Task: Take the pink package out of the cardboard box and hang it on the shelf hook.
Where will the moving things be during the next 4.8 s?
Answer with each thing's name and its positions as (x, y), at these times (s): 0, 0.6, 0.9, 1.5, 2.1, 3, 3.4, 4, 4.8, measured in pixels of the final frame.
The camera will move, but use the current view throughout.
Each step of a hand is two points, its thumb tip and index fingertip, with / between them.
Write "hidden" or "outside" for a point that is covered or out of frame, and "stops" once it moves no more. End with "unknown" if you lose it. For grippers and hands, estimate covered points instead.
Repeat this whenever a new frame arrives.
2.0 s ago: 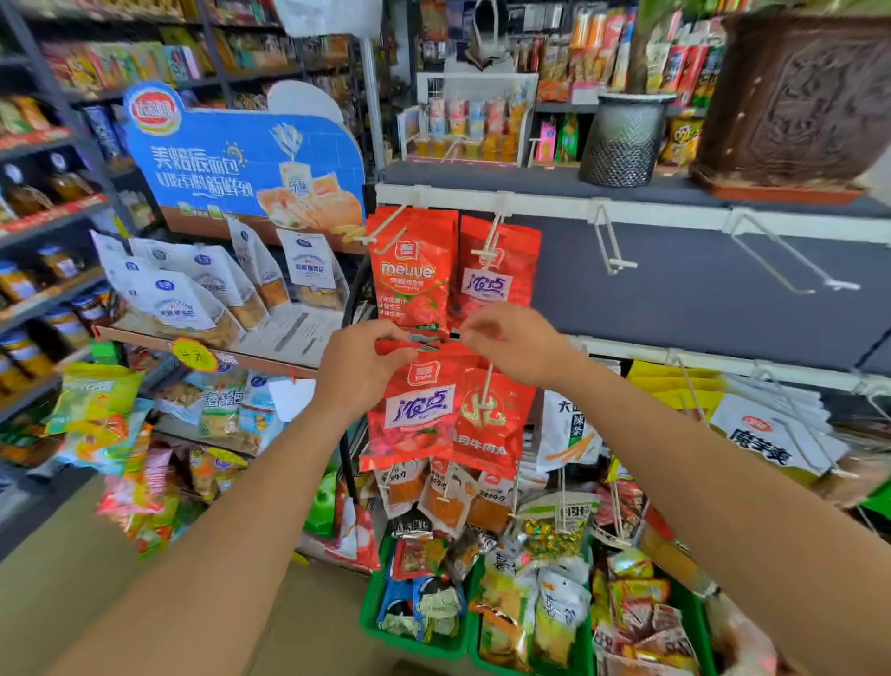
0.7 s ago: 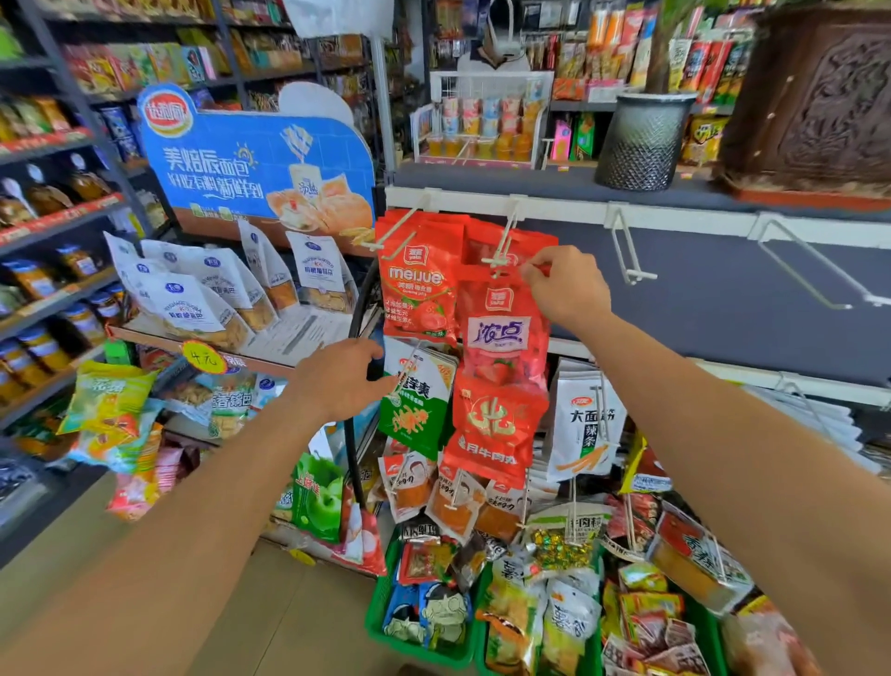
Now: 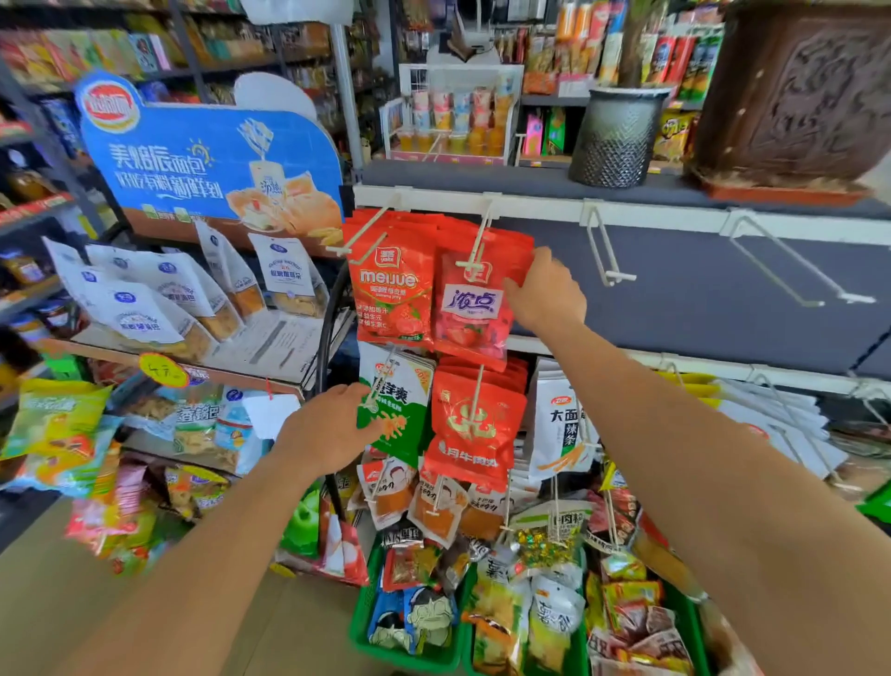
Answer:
left hand: (385, 418)/(369, 384) (417, 582)/(397, 561) outside outside outside outside outside outside outside
right hand: (507, 275)/(532, 266) (488, 545)/(498, 515) (506, 650)/(498, 613) outside outside outside outside outside outside

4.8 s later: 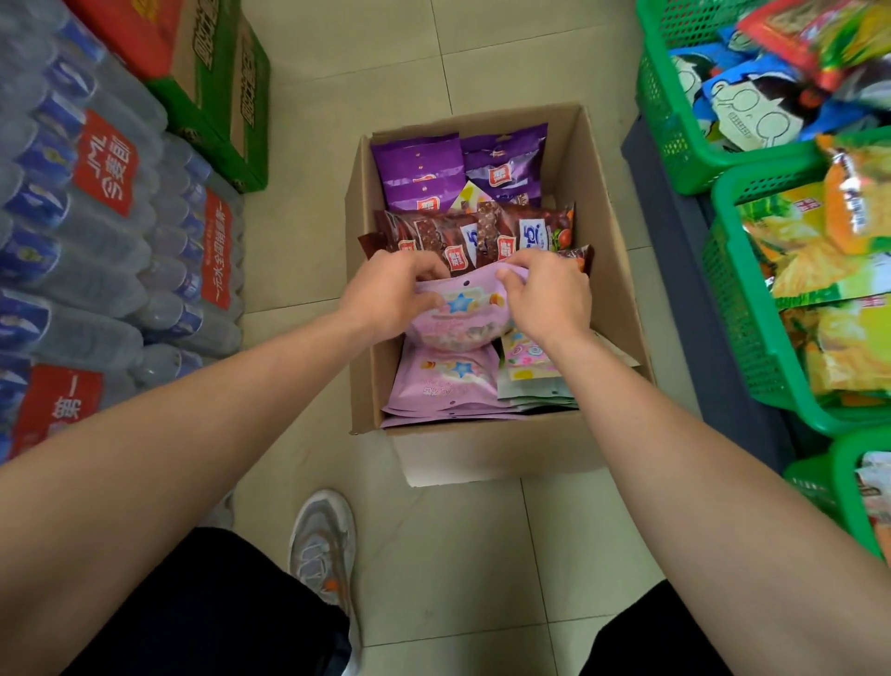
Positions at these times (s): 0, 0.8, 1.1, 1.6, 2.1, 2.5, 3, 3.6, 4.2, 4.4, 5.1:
pink star candy bag: (459, 309) (445, 304) (446, 289) hidden hidden hidden hidden hidden hidden hidden hidden
pink star candy bag: (445, 378) (440, 382) (444, 352) (461, 313) (451, 305) (456, 316) (455, 328) (438, 167) hidden hidden hidden
pink star candy bag: hidden hidden (452, 392) (452, 392) (452, 392) (452, 392) (444, 397) (524, 313) hidden hidden hidden
left hand: (443, 300)/(445, 284) (403, 283)/(408, 273) (401, 266)/(407, 259) (410, 252)/(439, 230) (430, 275)/(440, 255) (428, 280)/(438, 262) (421, 288)/(433, 275) (403, 112)/(417, 101) unknown
right hand: (502, 267)/(505, 260) (479, 404)/(483, 397) (499, 346)/(496, 349) (514, 263)/(517, 267) (485, 250)/(490, 249) (492, 370)/(517, 351) (485, 411)/(474, 408) (597, 258)/(577, 255) unknown

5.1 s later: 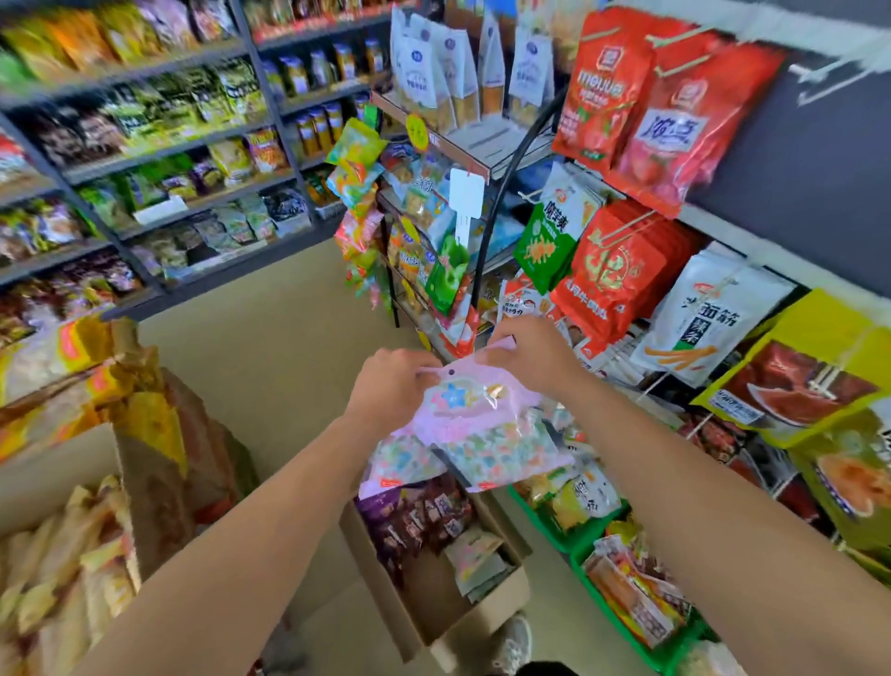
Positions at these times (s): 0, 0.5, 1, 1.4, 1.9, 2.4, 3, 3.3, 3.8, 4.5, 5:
pink star candy bag: (394, 460) (405, 373) (404, 328) (452, 317) (498, 290) (523, 270) (553, 261) (546, 269) (517, 287) (538, 258) (556, 254)
pink star candy bag: hidden hidden (541, 309) (661, 249) (767, 137) (761, 144) (842, 81) (826, 68) outside stops
pink star candy bag: (487, 422) (486, 338) (466, 304) (524, 278) (586, 230) (617, 207) (659, 198) (647, 205) (612, 256) (747, 188) (763, 188)
left hand: (430, 375)/(437, 373) (445, 302)/(452, 299) (458, 267)/(462, 268) (506, 245)/(511, 243) (555, 194)/(558, 190) (583, 171)/(590, 166) (600, 187)/(618, 175) (600, 180)/(607, 175) (588, 207)/(596, 200) (565, 189)/(567, 191) (583, 183)/(587, 185)
right hand: (473, 355)/(490, 359) (510, 309)/(501, 293) (576, 290)/(575, 283) (751, 234)/(744, 233) (859, 103)/(842, 111) (847, 104)/(830, 111) outside/(884, 88) (859, 138)/(889, 119) (641, 225)/(668, 207) (820, 144)/(843, 145) (835, 126)/(851, 148)

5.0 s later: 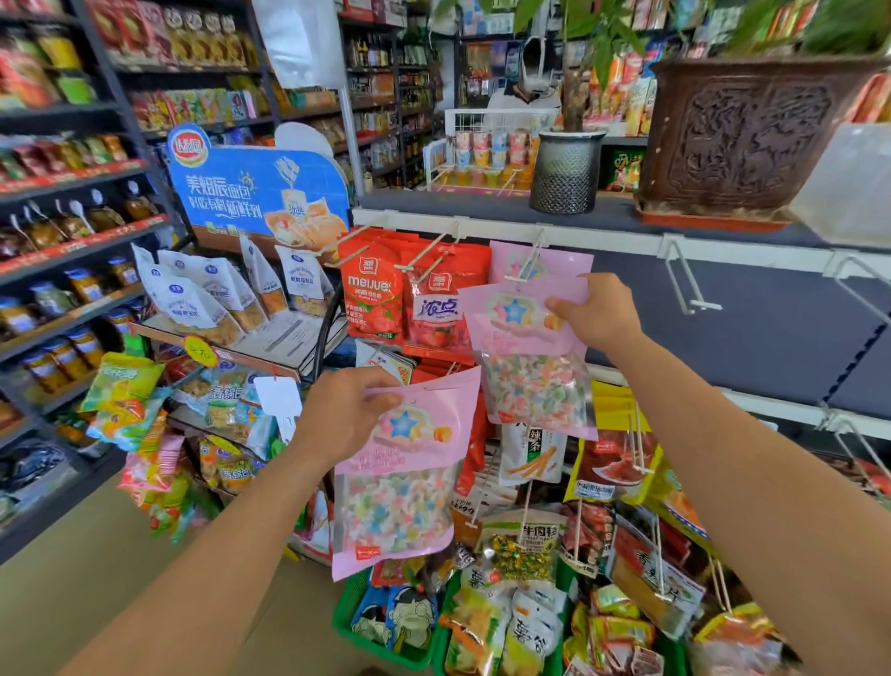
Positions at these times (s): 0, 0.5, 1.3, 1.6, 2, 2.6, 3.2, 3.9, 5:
pink star candy bag: hidden hidden hidden hidden hidden (410, 458) (416, 432) (441, 413) (445, 447)
pink star candy bag: (401, 470) (442, 410) (443, 467) (452, 488) (466, 474) (509, 435) (531, 345) (538, 308) (536, 291)
pink star candy bag: (530, 355) (544, 311) (538, 303) (538, 303) (538, 303) (538, 303) (538, 303) hidden hidden
left hand: (396, 395)/(400, 395) (411, 364)/(415, 360) (431, 385)/(434, 383) (428, 404)/(435, 400) (420, 412)/(426, 372) (410, 391)/(420, 372) (387, 369)/(390, 360) (408, 351)/(412, 349) (428, 368)/(432, 369)
right hand: (547, 300)/(563, 310) (560, 268)/(575, 270) (463, 414)/(472, 383) (466, 407)/(471, 398) (478, 380)/(473, 367) (527, 360)/(531, 366) (543, 300)/(540, 293) (548, 272)/(549, 269) (484, 401)/(504, 370)

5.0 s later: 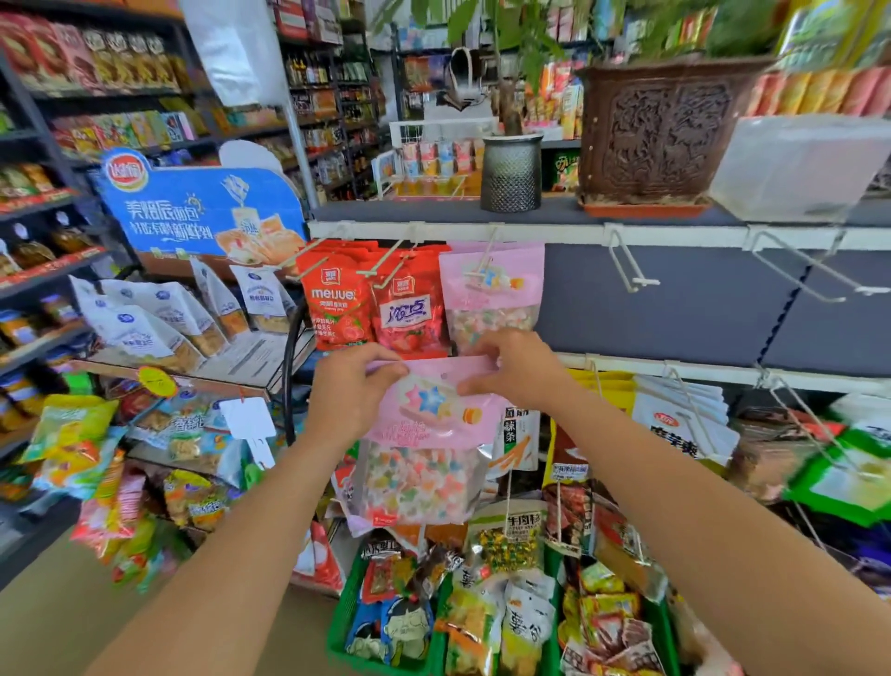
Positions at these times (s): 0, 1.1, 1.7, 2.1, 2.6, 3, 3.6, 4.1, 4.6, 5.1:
pink star candy bag: hidden hidden (375, 427) (377, 425) (402, 412) (407, 409) (446, 394) (487, 338) (487, 326) (488, 323)
pink star candy bag: (425, 439) (482, 386) (496, 338) (494, 314) (499, 292) (491, 286) (488, 259) (488, 259) hidden hidden
left hand: (401, 365)/(405, 365) (412, 358)/(410, 351) (360, 369)/(357, 362) (358, 374)/(359, 367) (383, 358)/(385, 353) (389, 359)/(393, 354) (424, 336)/(423, 332) (398, 373)/(384, 353) (387, 390)/(376, 379) (391, 398)/(381, 377)
right hand: (457, 391)/(474, 360) (481, 355)/(487, 346) (502, 296)/(499, 294) (505, 282)/(502, 283) (510, 261)/(511, 259) (520, 277)/(537, 256) (474, 330)/(478, 334) (495, 278)/(499, 286) (503, 262)/(508, 264) (503, 350)/(504, 317)

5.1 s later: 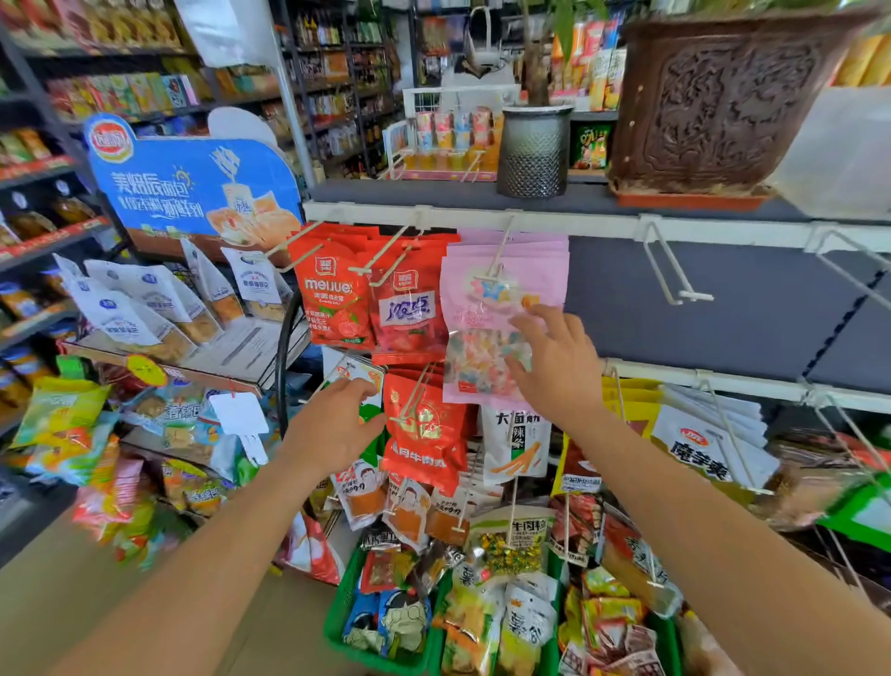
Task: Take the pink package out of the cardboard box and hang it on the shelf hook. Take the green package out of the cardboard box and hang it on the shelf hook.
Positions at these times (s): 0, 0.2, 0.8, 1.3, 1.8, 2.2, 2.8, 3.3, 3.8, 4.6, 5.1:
left hand: (386, 412)/(376, 387) (392, 416)/(383, 390) (378, 455)/(368, 429) (310, 532)/(295, 489) outside outside outside outside outside outside outside
right hand: (515, 361)/(518, 323) (502, 380)/(479, 332) (509, 367)/(482, 318) (397, 491)/(402, 443) (357, 661)/(347, 598) outside outside outside outside outside outside

